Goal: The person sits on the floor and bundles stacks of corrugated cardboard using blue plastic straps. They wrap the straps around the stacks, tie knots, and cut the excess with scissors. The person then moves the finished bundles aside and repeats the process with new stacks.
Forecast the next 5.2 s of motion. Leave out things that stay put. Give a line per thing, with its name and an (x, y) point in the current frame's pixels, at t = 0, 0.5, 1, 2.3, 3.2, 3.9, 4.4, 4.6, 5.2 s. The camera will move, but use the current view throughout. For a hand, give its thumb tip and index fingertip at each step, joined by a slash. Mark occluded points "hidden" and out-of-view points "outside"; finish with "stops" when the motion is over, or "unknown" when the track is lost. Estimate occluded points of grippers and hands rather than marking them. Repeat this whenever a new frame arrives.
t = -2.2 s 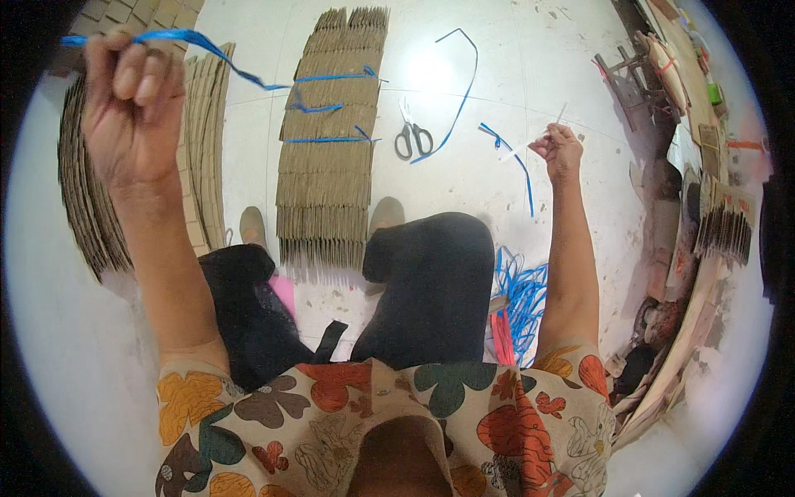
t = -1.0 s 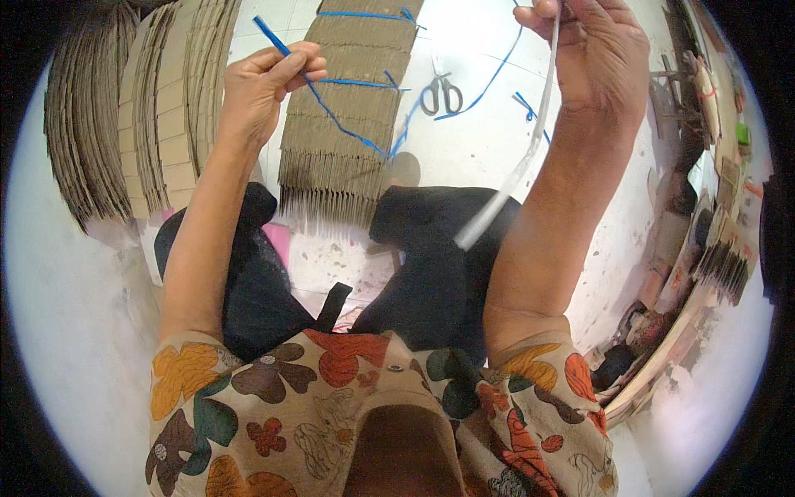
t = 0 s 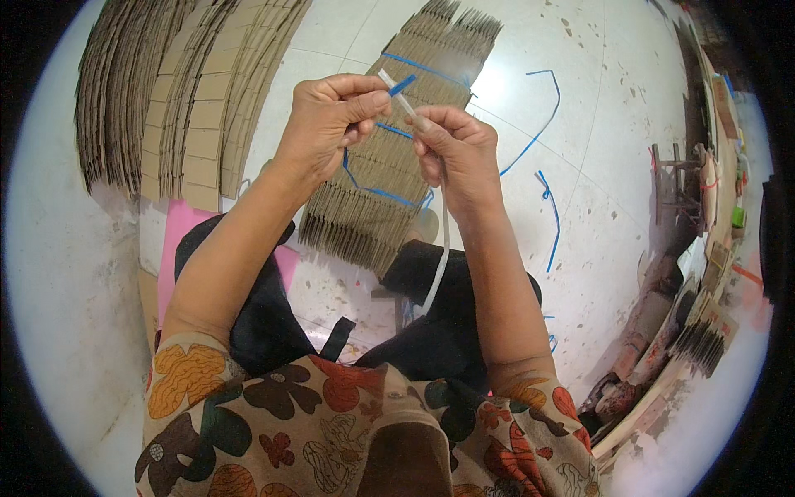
blue plastic strap: (388, 195) (392, 191) (392, 195) (397, 194) (394, 209) (406, 211) (400, 196) (386, 192) (408, 199)
white plastic strap: (445, 211) (438, 188) (394, 120) (401, 111) (401, 122) (388, 136) (392, 133) (400, 139) (441, 157)
left hand: (384, 93)/(387, 90) (374, 83)/(373, 92) (397, 108)/(395, 118) (400, 111)/(397, 117) (387, 119)/(388, 126) (385, 139)/(384, 134) (362, 121)/(364, 124) (334, 120)/(338, 121) (380, 182)/(364, 186)
right hand: (419, 118)/(412, 121) (412, 124)/(405, 118) (412, 120)/(416, 110) (417, 121)/(426, 131) (403, 132)/(434, 147) (401, 141)/(422, 149) (414, 137)/(441, 162) (457, 140)/(466, 160) (521, 100)/(518, 127)

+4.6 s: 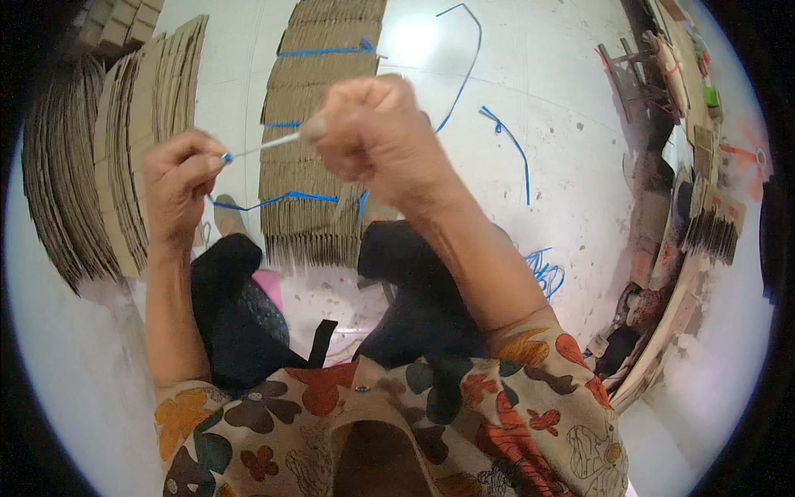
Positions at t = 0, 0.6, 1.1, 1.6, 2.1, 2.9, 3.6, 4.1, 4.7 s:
blue plastic strap: (296, 195) (316, 195) (306, 196) (339, 204) (301, 193) (323, 167) (333, 218) (287, 234) (287, 237)
white plastic strap: (273, 143) (327, 141) (320, 115) (300, 186) (371, 168) (423, 156) (262, 189) (193, 129) (196, 133)
long blue plastic strap: (475, 65) (475, 65) (475, 65) (475, 65) (475, 65) (473, 61) (342, 113) (221, 182) (229, 189)
short knotted blue strap: (518, 147) (518, 147) (518, 147) (518, 147) (518, 147) (504, 151) (451, 40) (319, 197) (314, 199)
left hand: (217, 151)/(224, 148) (279, 192)/(272, 199) (262, 214)/(255, 164) (279, 202)/(282, 199) (418, 164)/(417, 153) (426, 179)/(421, 176) (275, 148)/(282, 129) (222, 108)/(236, 104) (226, 111)/(235, 102)
right hand: (312, 122)/(336, 138) (394, 42)/(401, 72) (370, 77)/(378, 95) (383, 122)/(399, 135) (525, 172)/(535, 175) (525, 187)/(523, 192) (446, 75)/(446, 71) (292, 100)/(291, 101) (277, 123)/(276, 125)

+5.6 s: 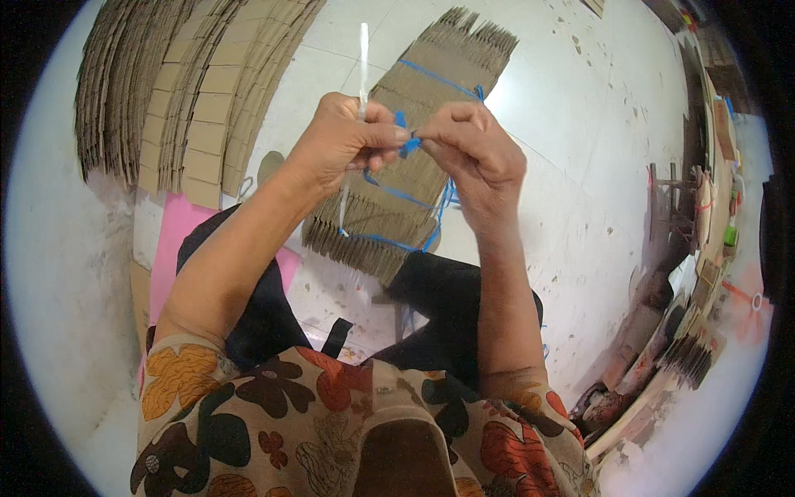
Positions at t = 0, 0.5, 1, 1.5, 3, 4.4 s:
blue plastic strap: (391, 242) (399, 243) (399, 242) (401, 241) (408, 236) (410, 232)
white plastic strap: (361, 112) (378, 120) (380, 125) (373, 120) (364, 148) (384, 123)
long blue plastic strap: (395, 193) (399, 203) (405, 202) (392, 198) (408, 213) (406, 212)
short knotted blue strap: (448, 196) (424, 130) (445, 197) (443, 211) (457, 202) (416, 151)
left hand: (403, 129)/(393, 138) (419, 144)/(420, 152) (424, 160)/(418, 159) (415, 138)/(410, 139) (399, 136)/(406, 140) (416, 150)/(416, 150)
right hand: (426, 149)/(428, 135) (433, 133)/(438, 128) (437, 136)/(435, 140) (443, 139)/(444, 153) (423, 147)/(440, 166) (428, 152)/(440, 170)

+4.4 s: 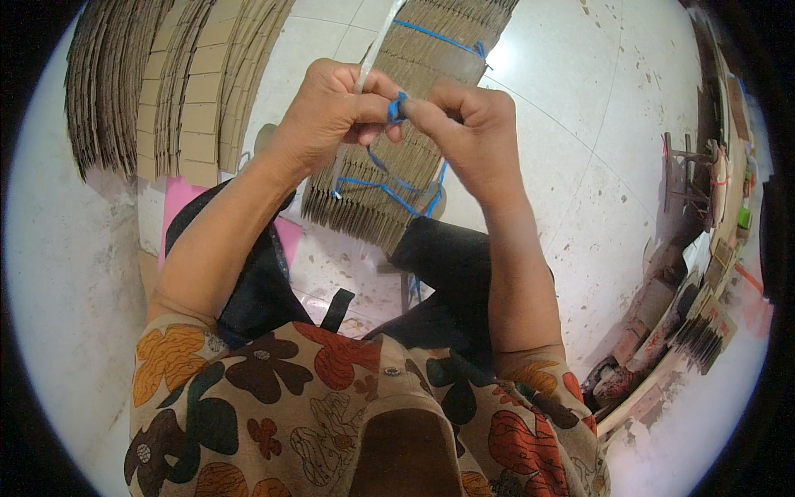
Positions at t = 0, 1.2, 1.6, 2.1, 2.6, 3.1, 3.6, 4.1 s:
tied cardboard bundle: (407, 99) (407, 99) (407, 99) (407, 99) (407, 99) (419, 109) (416, 81) hidden
blue plastic strap: (397, 199) (353, 193) (361, 183) (433, 198) (323, 156) (264, 106) (257, 42) hidden
white plastic strap: (361, 81) (344, 104) (362, 114) (364, 155) (189, 112) (267, 52) (334, 18) hidden
long blue plastic strap: (391, 176) (374, 184) (396, 192) (389, 206) (281, 84) (328, 22) outside hidden
short knotted blue strap: (400, 109) (394, 216) (421, 212) (457, 201) (283, 28) (293, 85) outside hidden
left hand: (399, 108)/(401, 108) (370, 138)/(374, 136) (408, 138)/(404, 135) (370, 184)/(359, 190) (137, 98)/(138, 94) (354, 61)/(355, 61) (351, 24)/(335, 12) unknown
right hand: (411, 109)/(429, 128) (448, 84)/(448, 118) (445, 91)/(450, 127) (487, 85)/(491, 114) (491, 73)/(485, 74) (472, 118)/(461, 119) (473, 88)/(453, 86) outside

